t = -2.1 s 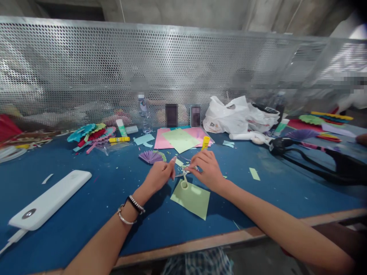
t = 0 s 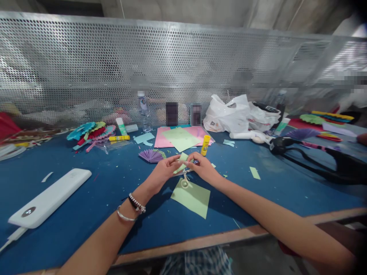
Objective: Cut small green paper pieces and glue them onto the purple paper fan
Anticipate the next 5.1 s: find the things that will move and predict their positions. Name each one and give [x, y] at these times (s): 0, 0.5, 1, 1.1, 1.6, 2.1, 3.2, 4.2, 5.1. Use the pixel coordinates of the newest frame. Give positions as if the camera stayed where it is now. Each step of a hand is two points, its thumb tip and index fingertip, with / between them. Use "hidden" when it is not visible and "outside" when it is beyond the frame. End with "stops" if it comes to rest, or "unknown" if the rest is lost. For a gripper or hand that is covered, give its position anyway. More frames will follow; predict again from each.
white-handled scissors: [185, 178] [185, 178] [185, 178] [185, 178] [185, 178] [185, 178] [185, 178] [188, 164] [193, 171]
small green paper piece: [182, 161] [186, 161] [188, 162] [188, 162] [188, 162] [190, 160] [186, 159] [166, 149] [178, 159]
left hand: [183, 162]/[184, 156] [186, 168]/[181, 153] [185, 169]/[186, 171] [185, 170]/[186, 171] [186, 170]/[186, 168] [185, 165]/[187, 171] [186, 166]/[187, 173] [167, 154]/[168, 159] [177, 164]/[177, 168]
right hand: [186, 162]/[188, 164] [183, 166]/[186, 162] [185, 163]/[192, 166] [185, 163]/[193, 166] [186, 161]/[193, 165] [187, 160]/[194, 163] [186, 161]/[190, 167] [197, 167]/[188, 163] [194, 181]/[191, 179]

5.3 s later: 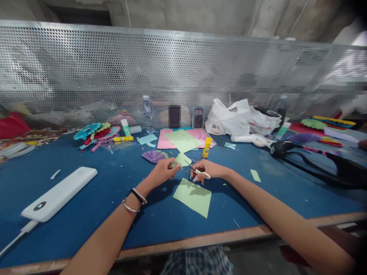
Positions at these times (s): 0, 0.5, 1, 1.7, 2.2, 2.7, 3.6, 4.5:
left hand: [181, 165]/[178, 171] [181, 166]/[177, 172] [181, 166]/[179, 170] [184, 167]/[182, 171] [183, 166]/[183, 171] [184, 167]/[182, 172] [186, 170]/[182, 176] [186, 165]/[188, 170]
right hand: [196, 181]/[193, 179] [194, 179]/[194, 179] [194, 179]/[196, 178] [193, 179]/[196, 178] [193, 180]/[196, 177] [192, 180]/[195, 178] [191, 180]/[194, 177] [192, 170]/[190, 167]

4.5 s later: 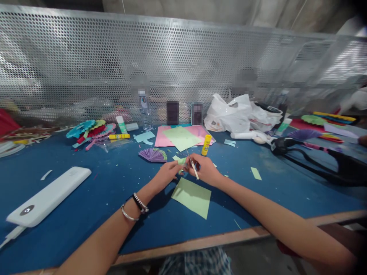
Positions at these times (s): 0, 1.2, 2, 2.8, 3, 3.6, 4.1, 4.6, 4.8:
white-handled scissors: [193, 166] [193, 166] [195, 160] [197, 159] stops
right hand: [191, 169]/[189, 166] [185, 173]/[184, 165] [187, 164]/[190, 159] [187, 161]/[189, 157] [187, 161]/[191, 158] stops

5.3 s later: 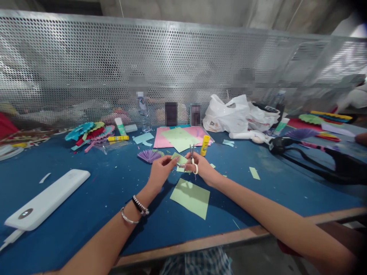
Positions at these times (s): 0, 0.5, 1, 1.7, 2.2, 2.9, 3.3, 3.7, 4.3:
left hand: [179, 158]/[178, 163] [178, 161]/[175, 167] [182, 166]/[182, 169] [183, 165]/[183, 173] [179, 164]/[179, 173] [181, 165]/[181, 173] [180, 164]/[177, 172] stops
right hand: [183, 167]/[187, 159] [187, 168]/[182, 162] [185, 167]/[188, 167] [185, 165]/[188, 165] [185, 164]/[187, 162] [186, 164]/[188, 162] [184, 169]/[186, 164] [183, 168]/[184, 164] [183, 169]/[186, 167]

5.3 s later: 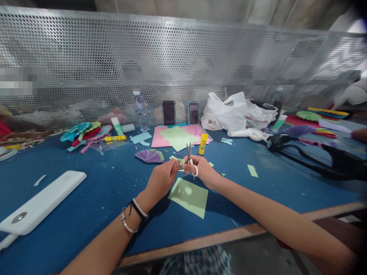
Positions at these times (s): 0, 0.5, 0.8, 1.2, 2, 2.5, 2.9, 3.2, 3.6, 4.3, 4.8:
left hand: [178, 165]/[176, 172] [179, 167]/[176, 176] [178, 166]/[174, 176] [178, 167]/[177, 175] [177, 167]/[173, 175] [173, 163]/[170, 169] [178, 172]/[179, 172] [182, 174]/[178, 175] [180, 159]/[181, 159] [179, 163]/[180, 165] [178, 167]/[181, 168]
right hand: [181, 167]/[184, 166] [185, 165]/[185, 167] [183, 166]/[185, 167] [183, 166]/[184, 168] [181, 173]/[184, 169] [182, 169]/[176, 162] [181, 166]/[177, 164] [181, 169]/[179, 168] [184, 162]/[183, 162] [192, 169]/[190, 166] [192, 170]/[190, 167]

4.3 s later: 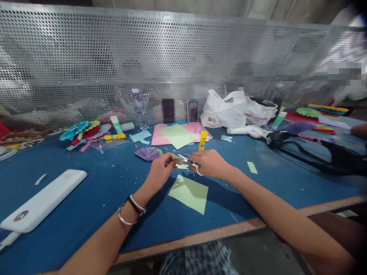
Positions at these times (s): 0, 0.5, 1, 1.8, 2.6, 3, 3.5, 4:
white-handled scissors: [188, 162] [189, 164] [189, 164] [192, 159] [186, 166] [186, 168] [186, 168] [194, 170]
left hand: [178, 160]/[180, 162] [178, 164]/[181, 166] [179, 165]/[182, 166] [175, 155]/[177, 159] [170, 153]/[174, 154] [175, 156]/[177, 155] [177, 161]/[179, 152] [178, 161]/[179, 148]
right hand: [192, 166]/[190, 163] [192, 167]/[190, 165] [193, 168]/[190, 165] [190, 160]/[189, 157] [191, 168]/[188, 167] [190, 172]/[188, 168] [190, 172]/[187, 169] [194, 177]/[187, 177]

